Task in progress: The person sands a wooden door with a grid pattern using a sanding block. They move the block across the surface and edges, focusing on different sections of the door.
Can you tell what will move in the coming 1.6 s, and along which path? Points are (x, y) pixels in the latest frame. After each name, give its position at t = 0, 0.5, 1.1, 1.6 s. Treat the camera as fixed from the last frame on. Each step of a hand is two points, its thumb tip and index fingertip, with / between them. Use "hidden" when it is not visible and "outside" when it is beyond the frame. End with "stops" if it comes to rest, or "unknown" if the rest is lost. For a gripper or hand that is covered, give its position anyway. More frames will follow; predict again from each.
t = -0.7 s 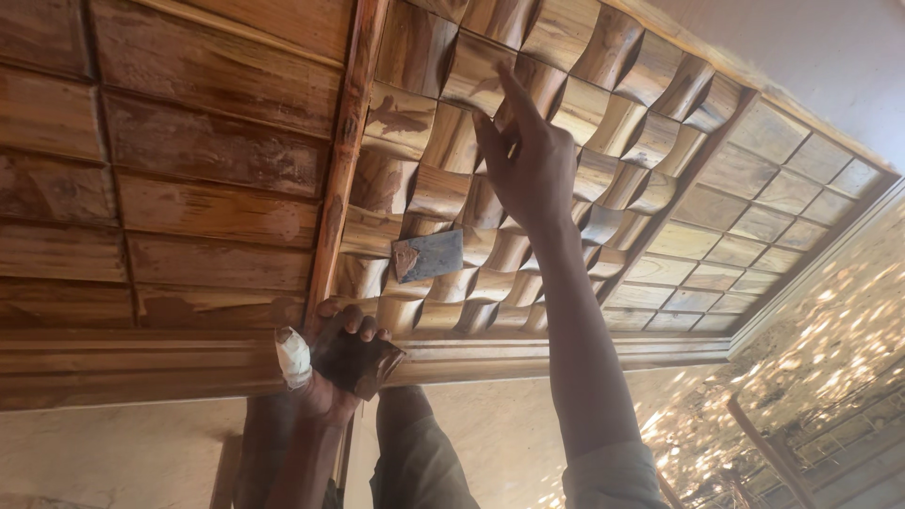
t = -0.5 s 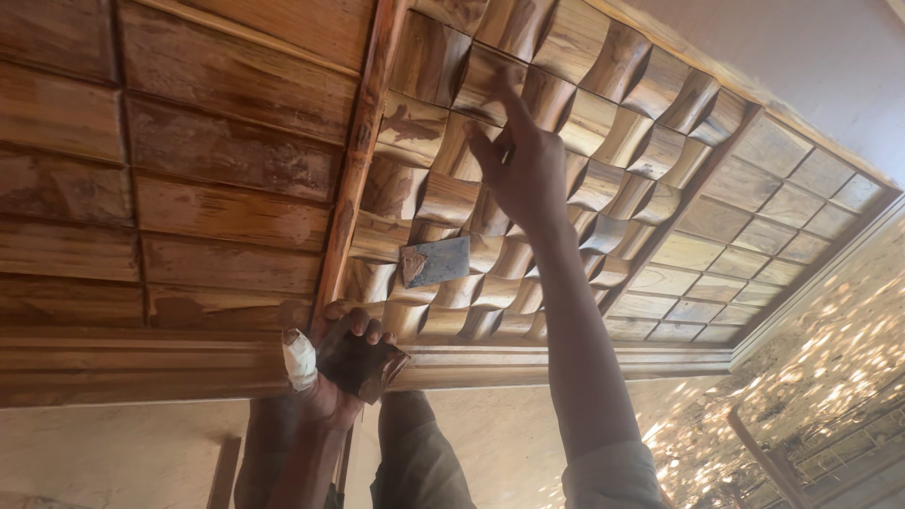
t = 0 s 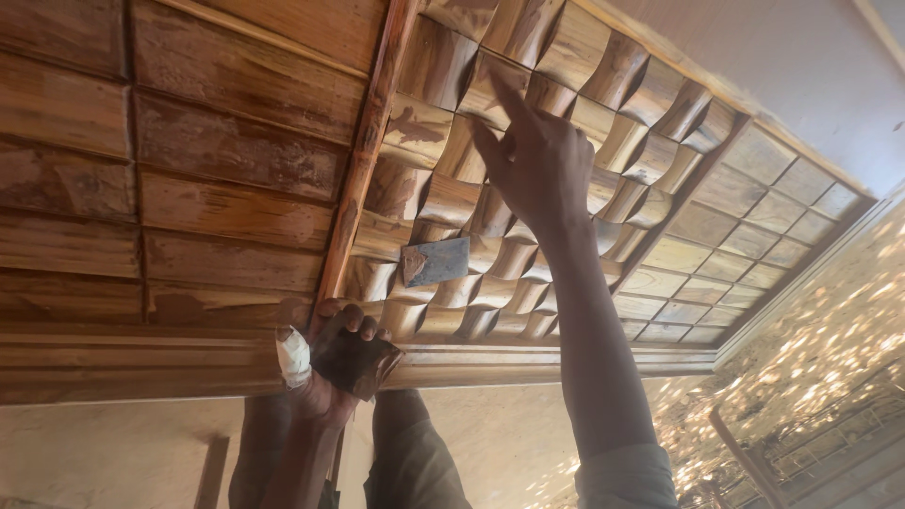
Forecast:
dark square plate with wood filler: (355, 361) (355, 354) (356, 352) (337, 315)
left hand: (281, 337)/(336, 311) (280, 330)/(331, 309) (279, 327)/(333, 303) (240, 304)/(300, 273)
right hand: (464, 123)/(489, 64) (448, 148)/(491, 77) (453, 176)/(474, 119) (446, 221)/(481, 168)

